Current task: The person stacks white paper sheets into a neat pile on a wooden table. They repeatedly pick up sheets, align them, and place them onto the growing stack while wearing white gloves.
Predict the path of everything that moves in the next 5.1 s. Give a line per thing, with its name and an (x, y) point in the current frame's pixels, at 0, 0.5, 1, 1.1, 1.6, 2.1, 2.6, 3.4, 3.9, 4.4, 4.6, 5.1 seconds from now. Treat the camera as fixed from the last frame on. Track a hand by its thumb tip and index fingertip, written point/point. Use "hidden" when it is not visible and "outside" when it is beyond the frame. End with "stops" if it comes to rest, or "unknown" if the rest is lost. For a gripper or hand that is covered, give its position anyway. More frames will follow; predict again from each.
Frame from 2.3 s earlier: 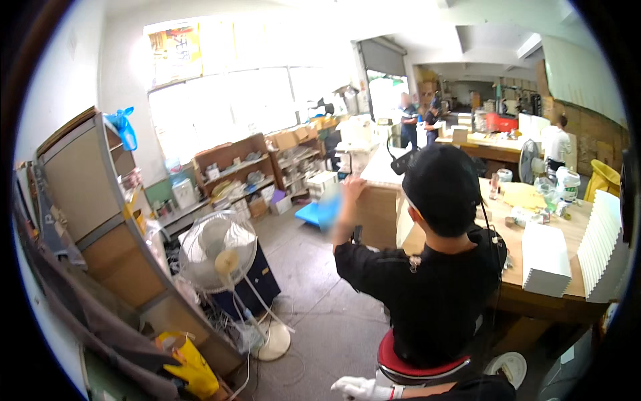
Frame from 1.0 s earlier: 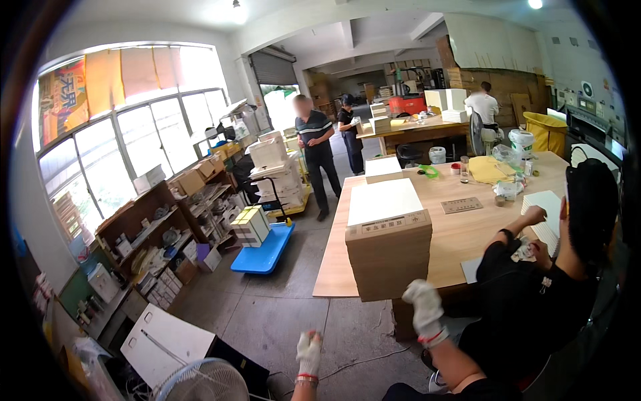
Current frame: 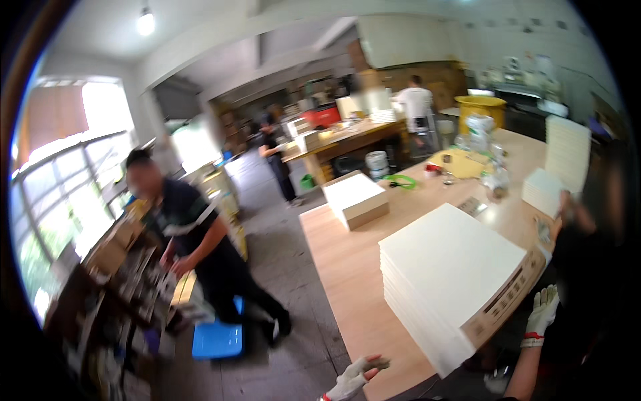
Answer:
left hand: (376, 368)/(379, 355) (335, 308)/(344, 298) (458, 332)/(485, 333) (458, 333)/(481, 335) (458, 328)/(484, 336) (469, 332)/(490, 334) (475, 329)/(497, 328) (459, 320)/(481, 332) (453, 340)/(483, 325) (459, 357)/(488, 346) (455, 354)/(478, 334) (465, 363)/(480, 335)
right hand: (558, 297)/(552, 287) (471, 363)/(470, 355) (436, 385)/(442, 383) outside outside outside outside outside outside outside outside outside

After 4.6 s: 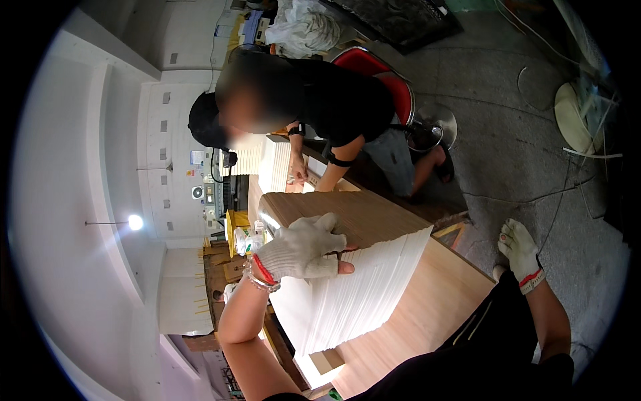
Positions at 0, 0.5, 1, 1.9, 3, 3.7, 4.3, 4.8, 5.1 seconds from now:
bundle of white paper pads with brown spines: (301, 299) (301, 299) (298, 295) (301, 293) (359, 364) (383, 374) (355, 389) (359, 386) (358, 384)
left hand: (354, 271)/(340, 247) (344, 264)/(332, 249) (345, 265)/(325, 253) (276, 302)/(278, 297) (374, 384)/(364, 375) (367, 383)/(368, 371) (350, 391)/(359, 379) (361, 395)/(353, 384) (364, 396)/(355, 380)
right hand: (517, 222)/(507, 222) (508, 222)/(499, 221) (492, 213)/(481, 210) (301, 207)/(309, 204) (400, 348)/(391, 338) (438, 332)/(434, 315) (382, 370)/(382, 343) (365, 355)/(375, 347) (384, 351)/(388, 338)

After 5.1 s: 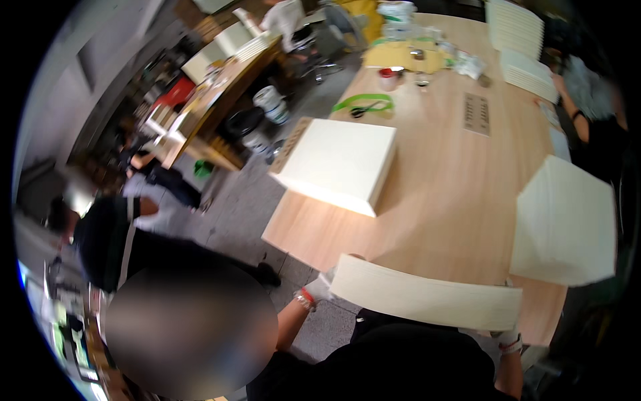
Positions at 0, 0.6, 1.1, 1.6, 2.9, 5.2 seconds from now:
bundle of white paper pads with brown spines: (426, 296) (430, 263) (358, 165) (345, 151) (343, 157) (322, 143)
left hand: (355, 294)/(362, 258) (354, 280)/(353, 249) (289, 155)/(298, 154) (291, 133)/(299, 135) (291, 138)/(294, 144) (292, 261)/(297, 261)
right hand: (502, 301)/(495, 288) (482, 293)/(482, 268) (431, 187)/(425, 180) (391, 136)/(390, 138) (393, 150)/(390, 149) (442, 314)/(436, 313)

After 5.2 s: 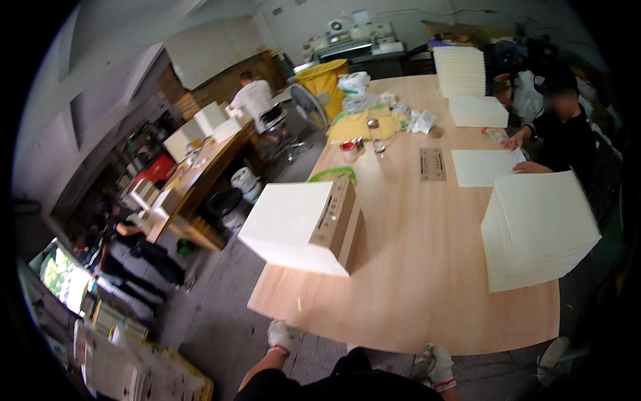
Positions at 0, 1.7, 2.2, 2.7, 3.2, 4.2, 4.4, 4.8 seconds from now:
bundle of white paper pads with brown spines: (546, 216) (546, 216) (546, 216) (547, 224) (551, 216) (552, 209) (542, 200) (439, 290)
left hand: (282, 320)/(287, 320) (580, 231)/(585, 232) (592, 243)/(586, 228) (592, 251)/(578, 237) (595, 243)/(582, 233) (581, 210)/(604, 195) (568, 168)/(584, 127) (384, 264)/(364, 242)
right hand: (436, 349)/(430, 349) (479, 387)/(476, 386) (479, 389)/(477, 388) (527, 370)/(522, 368) (587, 257)/(584, 239) (536, 251)/(567, 250) (541, 237)/(578, 209) (447, 285)/(437, 224)

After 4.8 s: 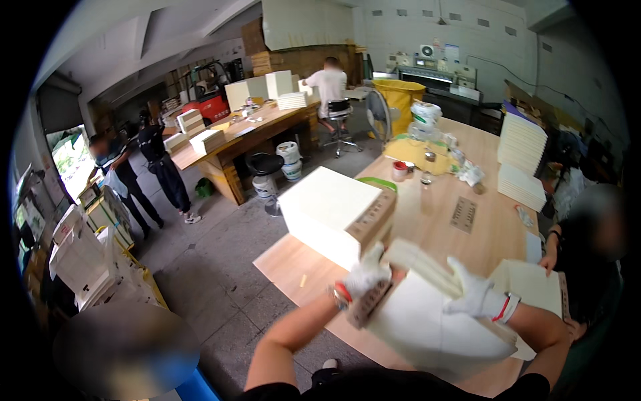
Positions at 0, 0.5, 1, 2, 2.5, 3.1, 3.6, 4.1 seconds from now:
bundle of white paper pads with brown spines: (431, 316) (370, 307) (372, 302) (393, 332) (387, 340) (393, 327) (386, 336) (380, 340)
left hand: (399, 274)/(387, 250) (354, 318)/(355, 277) (348, 316)/(352, 280) (332, 333)/(334, 284) (325, 336)/(332, 295) (328, 321)/(339, 287) (312, 289)/(328, 301) (314, 284)/(329, 294)
right hand: (442, 311)/(453, 259) (398, 326)/(397, 307) (414, 334)/(414, 313) (439, 360)/(442, 346) (446, 367)/(449, 353) (432, 369)/(441, 352) (458, 348)/(434, 356) (447, 358)/(437, 358)

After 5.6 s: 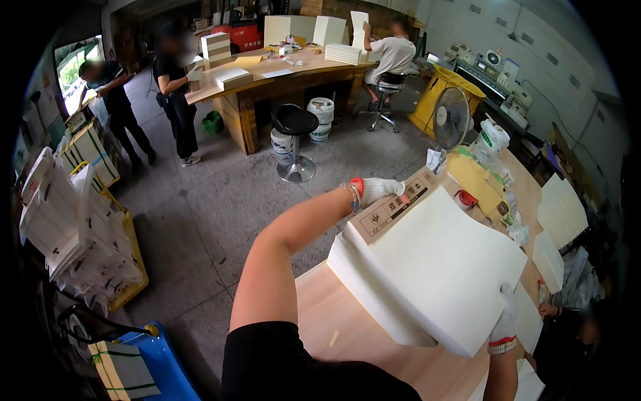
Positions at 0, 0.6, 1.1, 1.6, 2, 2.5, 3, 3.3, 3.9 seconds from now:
bundle of white paper pads with brown spines: (441, 261) (430, 254) (423, 256) (429, 259) (435, 260) (443, 266) (443, 266) (443, 266) hidden
left hand: (407, 197)/(410, 203) (399, 197)/(402, 206) (362, 209)/(365, 214) (354, 204)/(358, 210) (346, 199)/(352, 203) (279, 193)/(288, 194) (356, 329)/(360, 325) (495, 386)/(495, 382) outside
right hand: (507, 286)/(496, 277) (495, 280)/(485, 274) (481, 285)/(469, 279) (475, 279)/(468, 274) (474, 275)/(467, 272) (394, 342)/(403, 331) outside outside outside

